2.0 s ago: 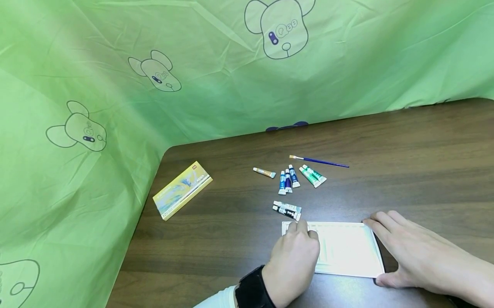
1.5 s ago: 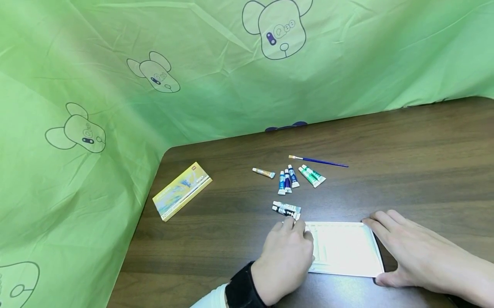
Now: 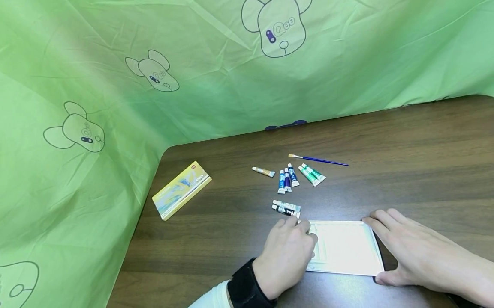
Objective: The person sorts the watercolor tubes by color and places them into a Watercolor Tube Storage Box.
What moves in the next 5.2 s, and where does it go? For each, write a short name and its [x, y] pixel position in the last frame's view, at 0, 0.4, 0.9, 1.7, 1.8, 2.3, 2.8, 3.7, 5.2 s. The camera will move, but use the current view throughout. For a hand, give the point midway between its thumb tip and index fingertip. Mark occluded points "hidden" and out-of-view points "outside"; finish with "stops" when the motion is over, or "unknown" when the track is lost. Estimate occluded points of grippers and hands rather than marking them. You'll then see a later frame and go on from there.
left hand: [317, 253] [315, 252] [313, 249] [316, 243] [311, 233] [306, 237] [307, 238] [298, 225] [263, 171]

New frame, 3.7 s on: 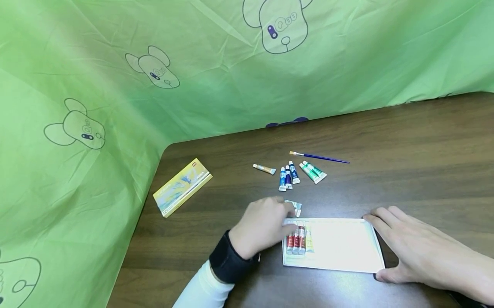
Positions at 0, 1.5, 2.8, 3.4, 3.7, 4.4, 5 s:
ochre paint tube: [265, 169] [259, 175] [256, 169] [260, 169] [276, 174] [304, 217] hidden
left hand: [299, 222] [264, 168] [259, 172] [264, 172] [281, 176] [305, 220] [314, 242]

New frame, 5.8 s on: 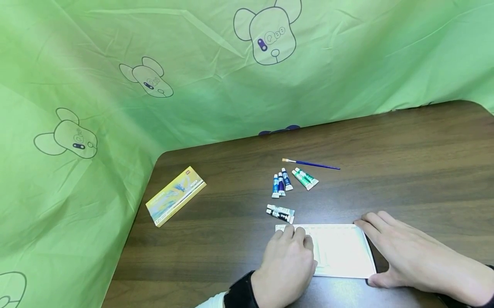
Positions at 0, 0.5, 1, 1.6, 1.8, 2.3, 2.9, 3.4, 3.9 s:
left hand: [314, 253] [312, 250] [315, 252] [319, 254] [318, 254] [320, 256] [303, 226] [283, 214] [283, 216]

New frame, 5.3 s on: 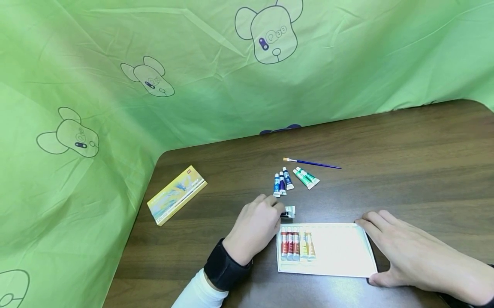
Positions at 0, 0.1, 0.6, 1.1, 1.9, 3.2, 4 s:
black paint tube: [285, 214] [290, 219] [321, 249] [322, 251] hidden [316, 243] [315, 240]
left hand: [285, 215] [291, 218] [323, 247] [325, 248] [325, 251] [321, 246] [314, 247]

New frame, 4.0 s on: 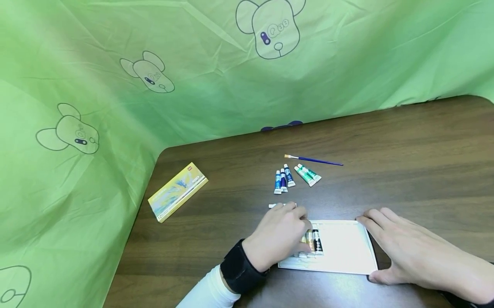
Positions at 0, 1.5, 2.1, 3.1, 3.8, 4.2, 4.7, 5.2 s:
white paint tube: [274, 205] [292, 210] [304, 221] hidden hidden hidden [324, 235] [323, 232]
left hand: [316, 245] [298, 212] [310, 218] [340, 270] [336, 269] [341, 270] [340, 272] [338, 267]

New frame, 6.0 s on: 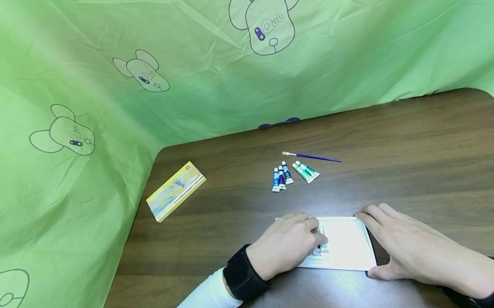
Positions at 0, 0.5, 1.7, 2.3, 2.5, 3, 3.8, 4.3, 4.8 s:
light blue paint tube: [276, 180] [276, 180] [276, 180] [276, 180] [276, 180] [272, 176] [266, 178] stops
left hand: [325, 243] [330, 247] [331, 243] [286, 184] [280, 175] [277, 176] [272, 181] stops

